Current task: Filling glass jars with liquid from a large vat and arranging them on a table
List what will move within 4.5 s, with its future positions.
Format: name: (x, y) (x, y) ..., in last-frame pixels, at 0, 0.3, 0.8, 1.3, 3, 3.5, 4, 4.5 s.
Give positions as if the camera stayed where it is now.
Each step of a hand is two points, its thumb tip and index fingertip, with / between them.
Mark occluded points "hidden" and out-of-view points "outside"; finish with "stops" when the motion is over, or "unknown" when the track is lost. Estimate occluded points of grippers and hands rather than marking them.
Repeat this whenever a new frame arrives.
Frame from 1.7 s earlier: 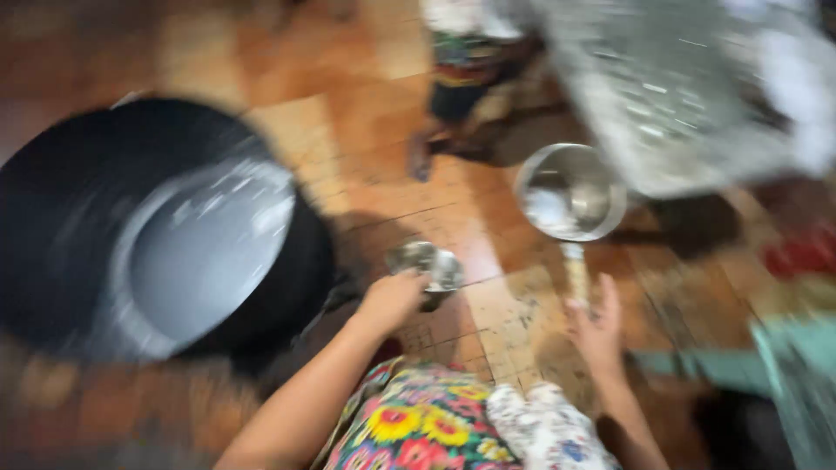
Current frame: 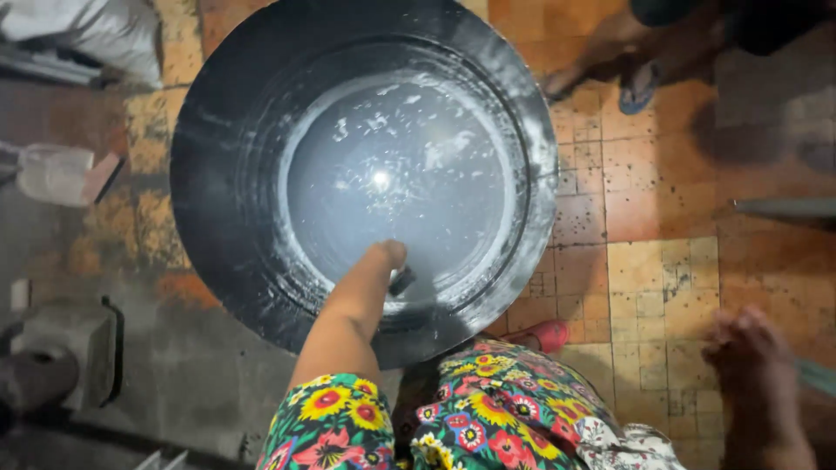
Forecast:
small steel pot without a long handle: (400, 277) (403, 198) (409, 262) (469, 202) (465, 227) (370, 182) (455, 229) (339, 216)
left hand: (401, 270)/(398, 263) (399, 182)/(400, 188) (418, 245)/(411, 244) (467, 194)/(468, 192) (443, 214)/(444, 218) (350, 181)/(354, 180) (439, 222)/(442, 225) (306, 212)/(311, 207)
right hand: (731, 326)/(736, 331) (670, 397)/(676, 377) (654, 400)/(655, 389) (640, 427)/(641, 416) (626, 436)/(618, 436) (631, 450)/(622, 437) (625, 390)/(624, 379) (627, 361)/(621, 355)

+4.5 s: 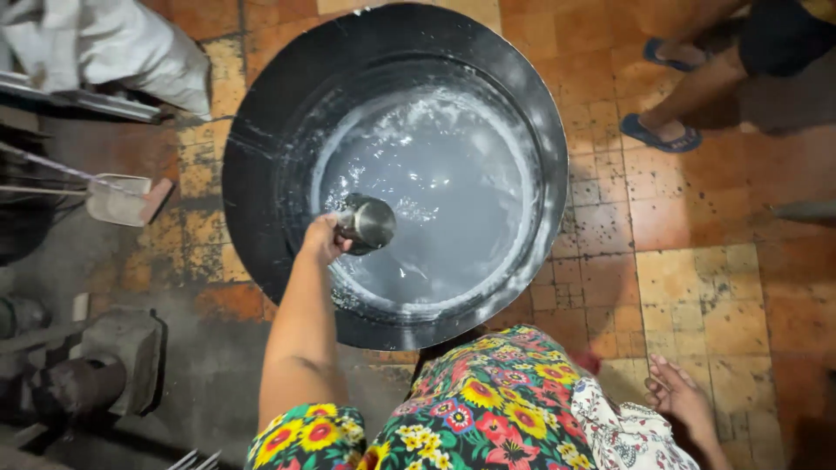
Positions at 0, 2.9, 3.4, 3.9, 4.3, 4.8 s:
small steel pot without a long handle: (367, 223) hidden hidden (600, 399) outside outside
right hand: (657, 360)/(651, 356) outside outside unknown

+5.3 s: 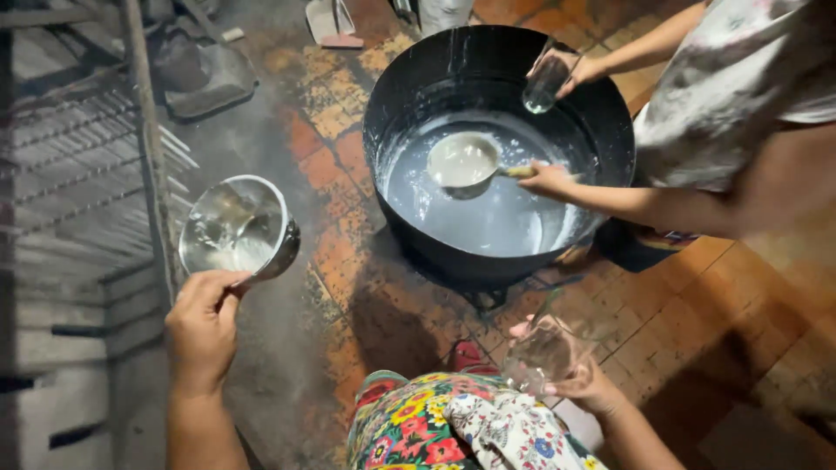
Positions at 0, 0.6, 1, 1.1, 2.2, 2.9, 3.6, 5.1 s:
small steel pot without a long handle: (239, 232) (382, 125) (446, 191) (440, 197) (445, 221) (476, 170) (429, 3) outside
tall clear glass jar: (549, 350) (523, 304) (497, 345) (476, 350) (345, 326) (409, 282) (440, 177) (430, 109)
left hand: (235, 291)/(247, 278) (340, 148)/(351, 148) (433, 191)/(430, 191) (435, 198)/(430, 198) (433, 205)/(435, 212) (444, 157)/(447, 162) (387, 1)/outside outside
right hand: (543, 389)/(531, 322) (481, 321)/(517, 288) (452, 337)/(513, 329) (436, 335)/(498, 333) (319, 299)/(372, 322) (377, 257)/(407, 268) (394, 167)/(447, 174) (388, 108)/(447, 114)

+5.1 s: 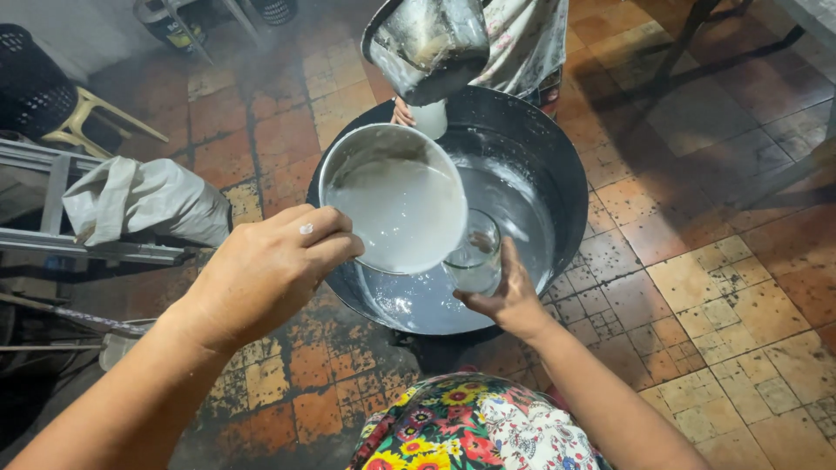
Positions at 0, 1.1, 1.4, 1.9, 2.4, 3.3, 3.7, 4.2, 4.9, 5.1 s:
small steel pot without a long handle: (392, 198) (408, 188) (413, 188) (444, 183) (480, 184) (438, 287) (512, 263) (401, 291) (459, 284) (471, 279)
tall clear glass jar: (472, 252) (478, 256) (481, 258) (483, 260) (501, 268) (641, 356) (692, 393) (670, 362) (633, 353) (628, 339)
left hand: (325, 256)/(353, 246) (334, 238)/(334, 247) (352, 239)/(340, 258) (401, 255)/(388, 259) (452, 290)/(447, 269) (421, 292)/(422, 293) (500, 274)/(504, 274) (419, 305)/(415, 303) (459, 297)/(453, 303) (447, 287)/(453, 292)
right hand: (456, 297)/(478, 237) (460, 298)/(484, 231) (465, 301)/(490, 238) (465, 302)/(497, 240) (474, 308)/(496, 248) (578, 370)/(619, 327) (625, 391)/(698, 352) (609, 365)/(675, 325) (577, 350)/(627, 323) (568, 329)/(616, 309)

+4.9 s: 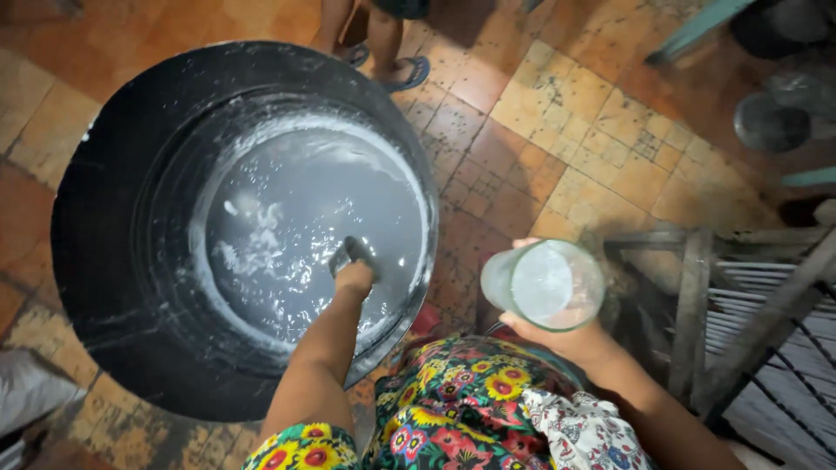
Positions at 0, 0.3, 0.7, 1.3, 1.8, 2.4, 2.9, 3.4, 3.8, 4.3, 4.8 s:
small steel pot without a long handle: (351, 258) (359, 253) (291, 247) (71, 379) (29, 469) outside outside outside outside (59, 466) (168, 313)
tall clear glass jar: (543, 285) (535, 283) (476, 245) (374, 250) (338, 277) (325, 312) (324, 306) (323, 309) (326, 308) (329, 297) (425, 273)
left hand: (361, 271)/(359, 278) (343, 278)/(352, 275) (283, 304)/(288, 299) outside outside outside outside outside outside outside (167, 404)/(173, 401)
right hand: (498, 313)/(523, 259) (480, 308)/(508, 258) (451, 304)/(467, 244) (381, 320)/(384, 224) (354, 350)/(349, 230) (345, 370)/(317, 278) (342, 366)/(320, 279) (339, 372)/(314, 270) (345, 372)/(319, 270) (342, 362)/(326, 254) (413, 334)/(409, 272)

